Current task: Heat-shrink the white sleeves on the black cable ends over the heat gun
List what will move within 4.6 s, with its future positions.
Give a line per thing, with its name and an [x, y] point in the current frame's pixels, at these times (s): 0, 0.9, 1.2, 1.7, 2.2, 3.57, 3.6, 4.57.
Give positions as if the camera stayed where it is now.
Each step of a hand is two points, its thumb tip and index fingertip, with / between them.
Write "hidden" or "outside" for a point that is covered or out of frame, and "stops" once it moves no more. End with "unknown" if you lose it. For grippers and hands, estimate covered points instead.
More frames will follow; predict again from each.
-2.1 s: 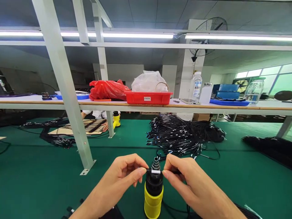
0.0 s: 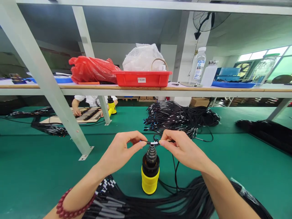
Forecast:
black cable with white sleeve: [154, 143] [151, 146] [151, 144] [152, 143] [152, 143] [149, 154] [148, 157] [193, 141]
left hand: [147, 142]/[148, 143] [143, 140]/[137, 154] [144, 140]/[138, 151] [146, 142]/[142, 148] [145, 139]/[139, 150] [138, 145]/[134, 162] [137, 147]/[132, 166] [109, 178]/[108, 188]
right hand: [160, 140]/[165, 148] [158, 143]/[164, 154] [158, 143]/[162, 152] [160, 143]/[160, 150] [158, 142]/[162, 152] [158, 152]/[159, 167] [158, 154]/[159, 171] [192, 151]/[186, 150]

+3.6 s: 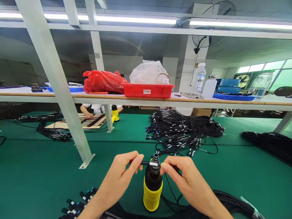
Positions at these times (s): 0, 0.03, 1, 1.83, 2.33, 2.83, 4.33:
black cable with white sleeve: [154, 164] [153, 167] [197, 153] hidden hidden hidden hidden
black cable with white sleeve: hidden hidden hidden hidden hidden [160, 188] [158, 153]
left hand: [144, 154]/[139, 172] [143, 156]/[137, 176] [112, 188]/[111, 199] unknown
right hand: [163, 162]/[164, 178] [163, 165]/[164, 182] [197, 163]/[190, 161] [186, 179]/[183, 173] [191, 178]/[187, 173] [165, 192]/[161, 193] [163, 151]/[166, 157]

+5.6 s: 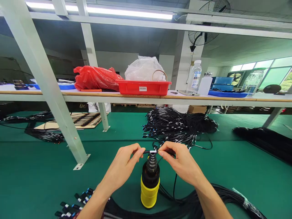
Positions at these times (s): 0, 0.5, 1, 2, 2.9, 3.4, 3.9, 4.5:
black cable with white sleeve: hidden hidden hidden hidden hidden hidden [136, 172] [155, 156]
left hand: [146, 147]/[140, 161] [146, 149]/[143, 154] [145, 148]/[140, 158] [144, 148]/[144, 154] [108, 188]/[115, 184] unknown
right hand: [160, 151]/[159, 158] [161, 152]/[160, 156] [160, 150]/[161, 159] [160, 150]/[160, 156] [179, 157]/[179, 154] [183, 160]/[181, 156] [163, 193]/[155, 176] [161, 153]/[165, 162]

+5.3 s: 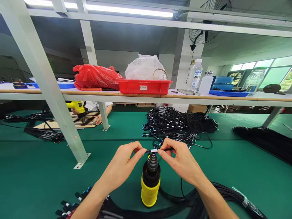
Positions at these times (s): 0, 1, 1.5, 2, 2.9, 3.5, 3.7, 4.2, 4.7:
left hand: [147, 148]/[141, 159] [146, 148]/[143, 156] [146, 147]/[141, 158] [145, 151]/[143, 153] [145, 145]/[139, 161] [145, 149]/[144, 153] [145, 147]/[142, 161] stops
right hand: [161, 150]/[163, 157] [162, 149]/[161, 156] [161, 149]/[159, 155] [162, 151]/[161, 154] [162, 151]/[164, 159] [162, 150]/[162, 156] [164, 148]/[165, 161] [163, 148]/[166, 162] [163, 149]/[167, 162]

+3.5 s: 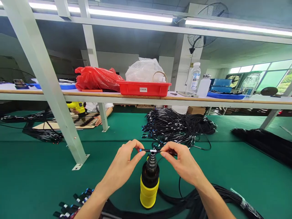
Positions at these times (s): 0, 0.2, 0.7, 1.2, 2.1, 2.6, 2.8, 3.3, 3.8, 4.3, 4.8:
black cable with white sleeve: hidden hidden hidden hidden hidden hidden [103, 194] [143, 179] [154, 162] [153, 154] [154, 152]
left hand: [144, 150]/[143, 154] [144, 148]/[141, 161] [144, 147]/[140, 161] [143, 149]/[141, 160] [98, 203]/[106, 199] unknown
right hand: [161, 150]/[161, 157] [163, 149]/[164, 161] [162, 149]/[165, 163] [162, 149]/[165, 162] [178, 160]/[177, 154] [184, 158]/[181, 154] [182, 164]/[178, 163] [155, 183]/[156, 193] [161, 157]/[170, 167] [159, 152]/[166, 159] [160, 150]/[166, 157]

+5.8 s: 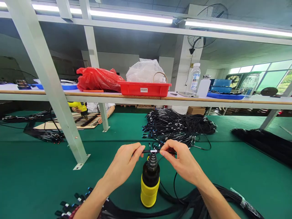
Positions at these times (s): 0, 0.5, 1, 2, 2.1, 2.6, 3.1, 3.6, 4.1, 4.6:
left hand: [145, 145]/[141, 160] [147, 148]/[144, 156] [146, 148]/[144, 154] [145, 146]/[140, 161] [146, 146]/[140, 162] [147, 149]/[145, 154] [146, 150]/[144, 152] [145, 147]/[143, 153] [146, 146]/[145, 151] [106, 195]/[114, 190]
right hand: [162, 150]/[162, 156] [162, 150]/[162, 153] [161, 151]/[162, 153] [162, 149]/[162, 157] [162, 150]/[162, 156] [162, 150]/[162, 154] [162, 151]/[162, 155] [160, 150]/[163, 158] [161, 147]/[164, 156] [174, 163]/[173, 161]

